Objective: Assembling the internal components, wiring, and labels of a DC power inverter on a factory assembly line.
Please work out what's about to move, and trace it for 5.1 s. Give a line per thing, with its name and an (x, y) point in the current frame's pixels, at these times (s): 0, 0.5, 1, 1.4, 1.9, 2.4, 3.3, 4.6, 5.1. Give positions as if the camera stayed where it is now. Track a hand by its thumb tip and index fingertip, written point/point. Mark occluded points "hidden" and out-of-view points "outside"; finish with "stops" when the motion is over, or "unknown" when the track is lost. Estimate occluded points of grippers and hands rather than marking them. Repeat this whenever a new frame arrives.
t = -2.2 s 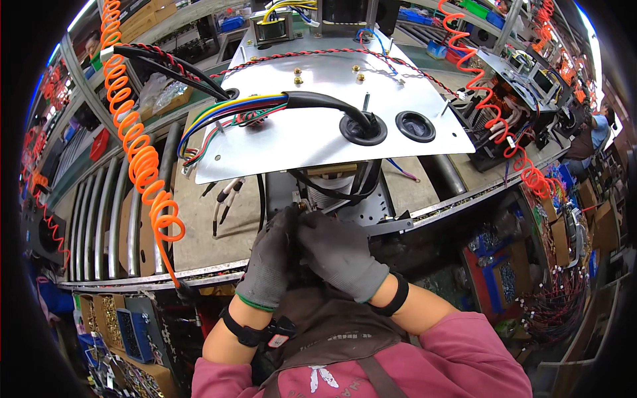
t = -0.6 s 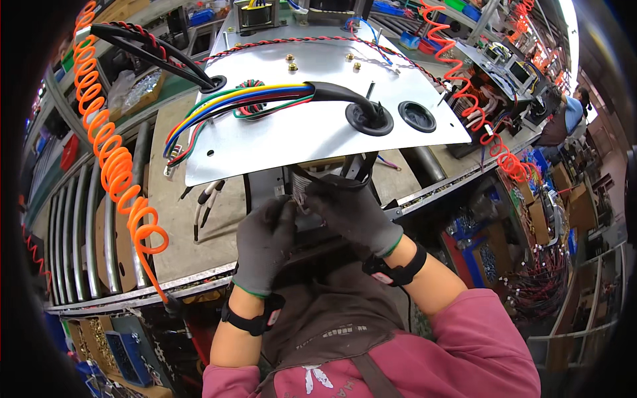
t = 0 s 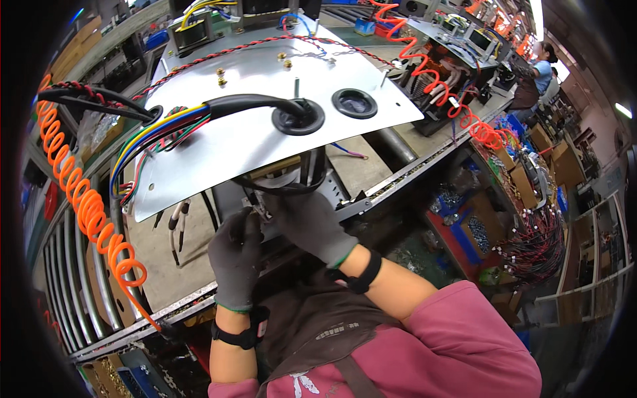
inverter chassis with silver top plate: (264, 124) (264, 124) (264, 124) (264, 124) (264, 124) (264, 124) (264, 127) (217, 132) (214, 125)
left hand: (252, 219)/(251, 214) (253, 219)/(250, 213) (248, 219)/(249, 213) (249, 220)/(248, 213) (244, 221)/(242, 212) (237, 219)/(235, 212) (289, 234)/(263, 208) (228, 231)/(221, 223) (201, 239)/(184, 216)
right hand: (267, 197)/(270, 198) (279, 213)/(273, 198) (279, 219)/(274, 198) (270, 212)/(268, 200) (263, 208)/(267, 208) (261, 210)/(263, 205) (368, 170)/(363, 159) (300, 214)/(291, 215) (289, 218)/(280, 215)

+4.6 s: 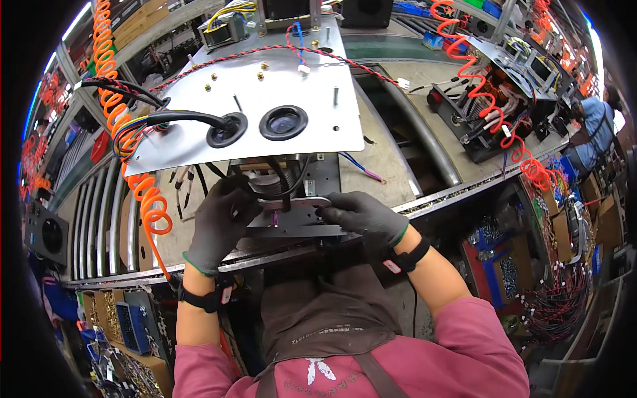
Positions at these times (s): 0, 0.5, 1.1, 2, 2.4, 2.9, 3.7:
left hand: (255, 211)/(250, 202) (231, 213)/(220, 189) (217, 206)/(213, 201) (227, 221)/(215, 215) (237, 213)/(220, 213) (243, 218)/(221, 208) outside
right hand: (327, 212)/(320, 211) (316, 213)/(310, 209) (350, 216)/(340, 198) (531, 181)/(532, 179) (513, 170)/(514, 169) (469, 163)/(469, 161) (471, 204)/(458, 195)

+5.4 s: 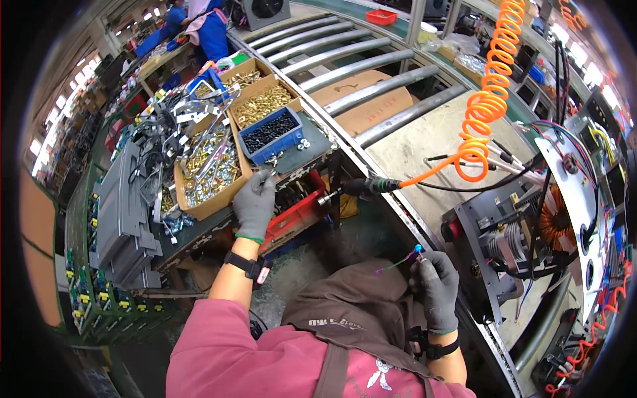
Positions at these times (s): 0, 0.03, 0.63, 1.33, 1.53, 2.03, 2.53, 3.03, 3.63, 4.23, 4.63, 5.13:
blue capacitor with short lead wires: (417, 250) (417, 249) (433, 258) (490, 311) (494, 314) (502, 320) (509, 318) (505, 344) (486, 354) (491, 351) (494, 340) (508, 302)
small copper bracket: hidden hidden (441, 276) (489, 324) (496, 326) (502, 339) (502, 338) (506, 340) (496, 355) (499, 352) (501, 326) (501, 297)
silver bolt with washer: (273, 172) (273, 174) (350, 236) (472, 328) (482, 333) (491, 342) (499, 351) (502, 354) (506, 358) (495, 344) (488, 336) hidden
left hand: (271, 180)/(267, 175) (270, 179)/(267, 174) (437, 281)/(436, 278) (491, 314)/(489, 321) (497, 318)/(495, 328) (506, 331)/(505, 339) (506, 332)/(506, 339) (509, 332)/(506, 343) (507, 348)/(499, 349) (510, 346)/(504, 346) (517, 320)/(519, 309) (504, 298)/(503, 292)
right hand: (426, 263)/(421, 261) (425, 263)/(420, 261) (443, 280)/(442, 268) (490, 347)/(502, 344) (475, 342)/(492, 336) (477, 344)/(491, 339) (487, 352)/(498, 352) (481, 353)/(497, 345) (502, 362)/(510, 346) (492, 360)/(503, 347) (488, 337)/(490, 327) (505, 298)/(504, 290)

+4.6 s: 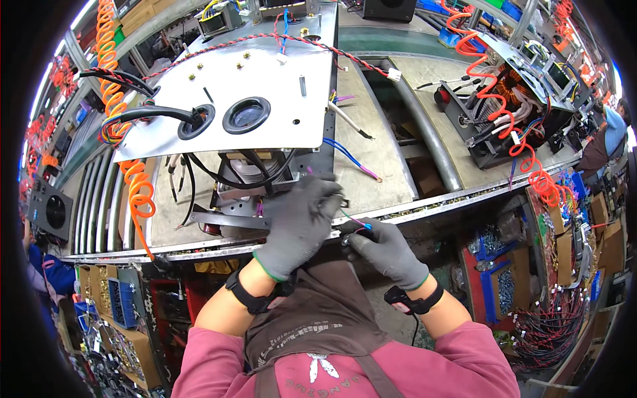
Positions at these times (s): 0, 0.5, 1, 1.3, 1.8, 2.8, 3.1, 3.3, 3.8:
blue capacitor with short lead wires: (367, 227) (344, 185) (341, 186) (342, 187) (340, 186) (329, 199) (328, 203) stops
small copper bracket: (343, 221) (321, 199) (321, 202) hidden hidden hidden hidden hidden hidden
silver bolt with washer: (345, 240) hidden hidden hidden hidden (311, 214) stops
left hand: (339, 203)/(333, 192) (315, 202)/(313, 196) (315, 196)/(313, 190) (319, 199)/(315, 189) (321, 200)/(315, 188) (222, 214)/(203, 189) (231, 204)/(205, 182) (231, 200)/(204, 184) (232, 202)/(208, 187)
right hand: (352, 236)/(346, 227) (331, 191)/(325, 186) (328, 198)/(316, 188) (325, 203)/(314, 191) (327, 204)/(315, 187) (320, 214)/(310, 203) (322, 217)/(311, 207) (323, 215)/(311, 204) (320, 203)/(310, 199)

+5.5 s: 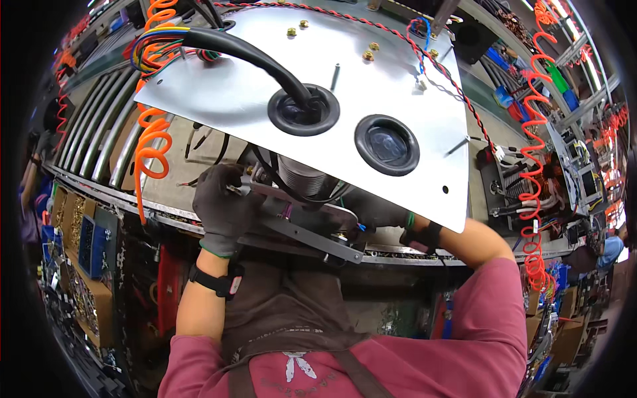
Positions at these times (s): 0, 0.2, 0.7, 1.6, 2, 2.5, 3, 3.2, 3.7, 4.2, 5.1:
black pneumatic angle wrench: (149, 235) (149, 235) (149, 235) (149, 235) (149, 235) (162, 228) (143, 229) (107, 257) (402, 371) (450, 256) (410, 202)
left hand: (257, 185)/(240, 173) (261, 185)/(242, 174) (259, 188)/(243, 172) (258, 183)/(247, 174) (164, 254)/(139, 247) (181, 233)/(176, 223) (182, 232)/(175, 223) (165, 248)/(156, 229) (342, 337)/(373, 319) (355, 286)/(374, 228) (359, 254)/(356, 221)
right hand: (349, 215)/(338, 212) (353, 222)/(344, 220) (353, 230)/(335, 217) (350, 228)/(340, 220) (372, 238)/(353, 222) (351, 233)/(346, 221) (352, 230)/(352, 217) (365, 236)/(370, 216) (397, 377)/(402, 371) (448, 273)/(454, 250) (405, 214)/(407, 202)

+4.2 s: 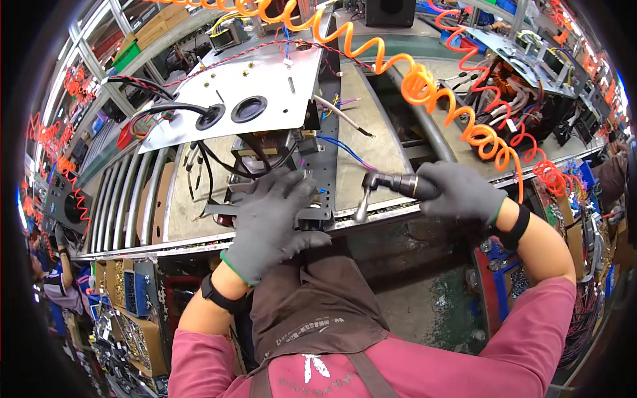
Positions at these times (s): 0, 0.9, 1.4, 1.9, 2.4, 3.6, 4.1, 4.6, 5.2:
black pneumatic angle wrench: (418, 186) (354, 158) (350, 162) (349, 168) (353, 169) (351, 166) (431, 171) (165, 273) (151, 269)
left hand: (328, 239)/(317, 181) (336, 218)/(319, 190) (336, 215)/(321, 192) (333, 211)/(318, 191) (335, 214)/(319, 192) (345, 217)/(324, 187) (296, 240)/(289, 208) (172, 284)/(225, 257) (168, 255)/(161, 257)
right hand: (427, 204)/(425, 182) (369, 171)/(368, 162) (376, 173)/(372, 169) (375, 180)/(365, 166) (373, 178)/(363, 162) (371, 171)/(361, 156) (434, 151)/(426, 148) (184, 299)/(173, 295) (219, 249)/(184, 246)

